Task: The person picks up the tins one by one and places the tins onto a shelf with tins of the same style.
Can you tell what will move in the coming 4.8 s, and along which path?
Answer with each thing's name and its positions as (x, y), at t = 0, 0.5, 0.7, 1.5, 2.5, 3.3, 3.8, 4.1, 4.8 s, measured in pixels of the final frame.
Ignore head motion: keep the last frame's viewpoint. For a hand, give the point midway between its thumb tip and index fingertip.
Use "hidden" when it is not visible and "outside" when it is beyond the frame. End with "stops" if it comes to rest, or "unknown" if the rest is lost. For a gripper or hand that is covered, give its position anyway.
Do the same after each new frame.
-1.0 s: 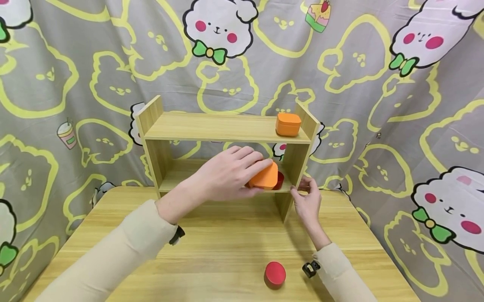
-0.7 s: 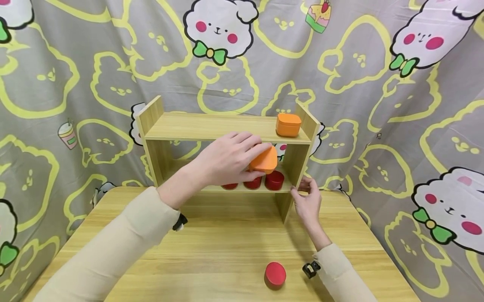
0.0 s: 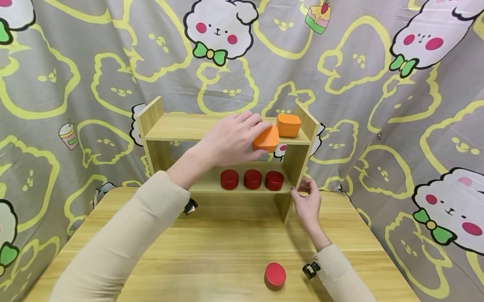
orange square tin: (265, 138) (262, 132) (263, 131) (265, 128) stops
left hand: (269, 139) (266, 133) (265, 131) (268, 128) (268, 123) (253, 143) (254, 173) (256, 193) (260, 232)

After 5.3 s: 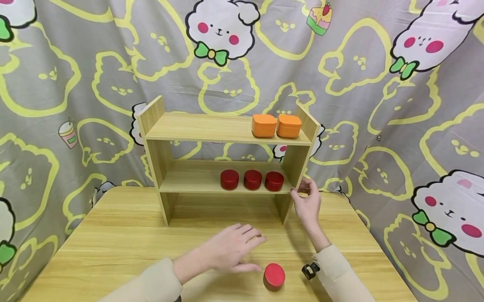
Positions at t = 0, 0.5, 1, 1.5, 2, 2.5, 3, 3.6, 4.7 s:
red round tin: (274, 277) (274, 277) (274, 277) (274, 277) (274, 277) (273, 276) (269, 277) (259, 271) (239, 254)
left hand: (264, 257) (273, 275) (276, 281) (277, 281) (279, 281) (277, 280) (271, 281) (261, 275) (240, 258)

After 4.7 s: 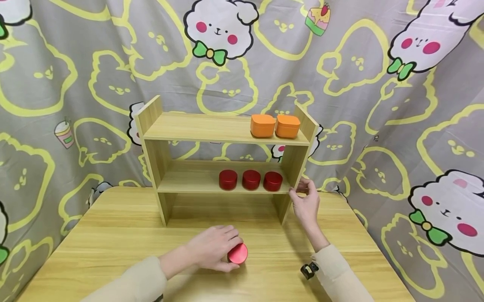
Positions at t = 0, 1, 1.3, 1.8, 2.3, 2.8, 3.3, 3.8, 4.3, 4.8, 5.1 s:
red round tin: (237, 254) (219, 218) (216, 207) (209, 192) (207, 186) (204, 183) stops
left hand: (239, 258) (220, 221) (217, 210) (211, 194) (208, 187) (205, 184) (206, 183) stops

